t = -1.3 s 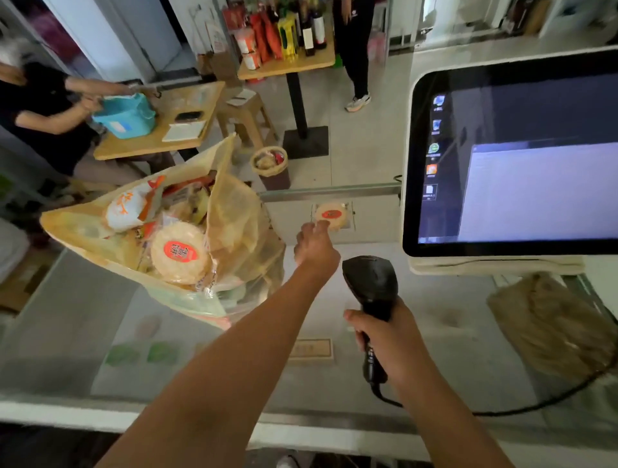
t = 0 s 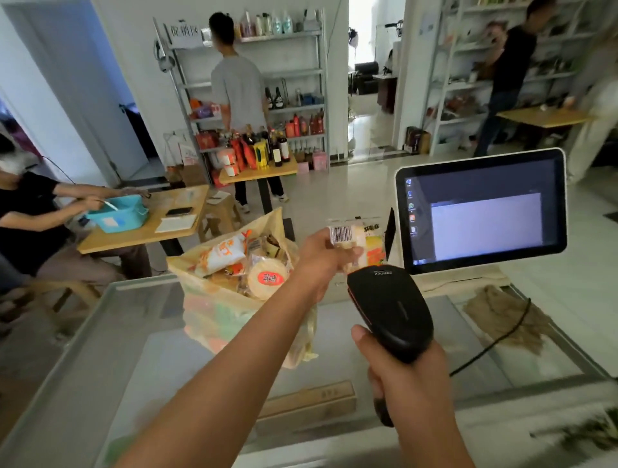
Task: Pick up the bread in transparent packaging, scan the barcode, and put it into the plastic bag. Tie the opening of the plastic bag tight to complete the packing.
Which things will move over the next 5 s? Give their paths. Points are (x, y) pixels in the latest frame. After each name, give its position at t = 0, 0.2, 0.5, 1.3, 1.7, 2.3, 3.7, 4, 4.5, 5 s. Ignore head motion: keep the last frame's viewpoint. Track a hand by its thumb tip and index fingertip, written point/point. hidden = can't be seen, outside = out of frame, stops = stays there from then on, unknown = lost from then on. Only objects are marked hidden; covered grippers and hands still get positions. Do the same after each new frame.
bread in transparent packaging: (357, 244) (356, 239) (352, 230) (346, 215) (283, 201) (282, 231) (259, 221) (264, 237) (262, 237) (266, 231)
black handheld barcode scanner: (389, 328) (378, 321) (377, 310) (392, 289) (359, 286) (355, 323) (358, 317) stops
left hand: (362, 255)/(356, 240) (358, 252)/(351, 236) (354, 244)/(347, 227) (349, 229)/(343, 214) (281, 206)/(270, 192) (275, 233)/(263, 225) (258, 209)/(251, 195) (260, 223)/(252, 214) (258, 216)/(257, 218) (213, 246)/(202, 224)
right hand: (347, 330)/(364, 331) (339, 323)/(356, 327) (344, 320)/(353, 325) (354, 299)/(368, 294) (338, 278)/(343, 285) (329, 315)/(344, 331) (321, 200)/(316, 208) (300, 249)/(300, 249) (300, 223)/(291, 217) (307, 218)/(297, 213)

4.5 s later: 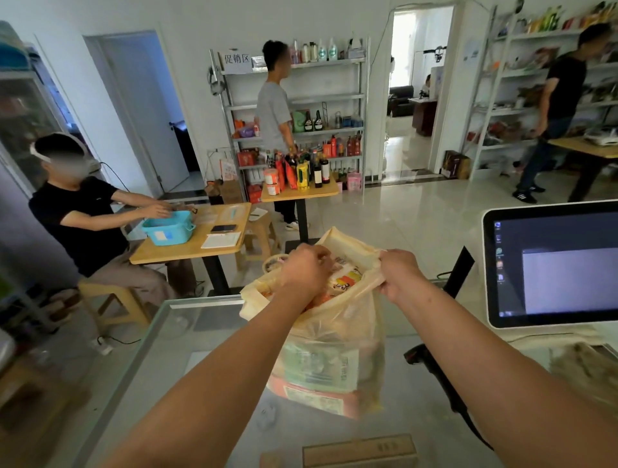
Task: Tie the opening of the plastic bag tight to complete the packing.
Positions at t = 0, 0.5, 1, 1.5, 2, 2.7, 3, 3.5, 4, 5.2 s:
yellowish plastic bag of groceries: (323, 333) (318, 329) (320, 328) (319, 327) (312, 314) (330, 347) (330, 361) (326, 355) (337, 351) (345, 365)
left hand: (332, 252)/(329, 253) (284, 280)/(270, 254) (238, 270)/(239, 272) (276, 271)/(261, 278) (194, 219)/(199, 240) (181, 273)/(185, 294) (194, 289)/(197, 308) (200, 280)/(204, 297) (328, 314)/(330, 298) (331, 317)/(331, 300)
right hand: (380, 264)/(372, 257) (387, 259)/(376, 252) (386, 244)/(377, 254) (388, 237)/(379, 245) (406, 210)/(408, 218) (439, 223)/(434, 233) (429, 237)/(422, 251) (310, 303)/(311, 284) (332, 272)/(330, 276) (464, 285)/(445, 288)

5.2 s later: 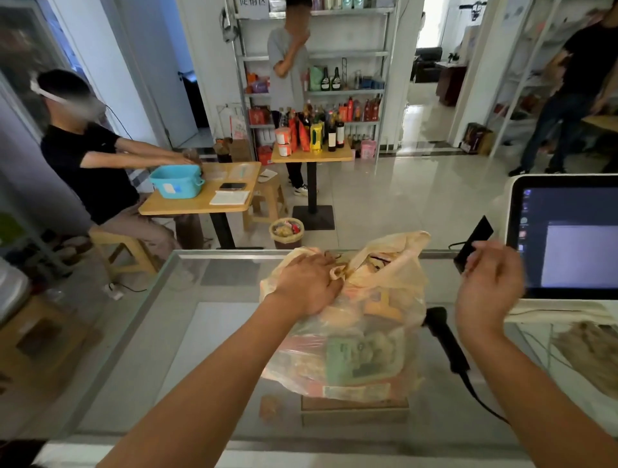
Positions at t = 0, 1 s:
yellowish plastic bag of groceries: (348, 323) (330, 333)
left hand: (340, 273)/(341, 258) (353, 270)/(354, 257)
right hand: (486, 247)/(465, 250) (324, 307)/(335, 297)

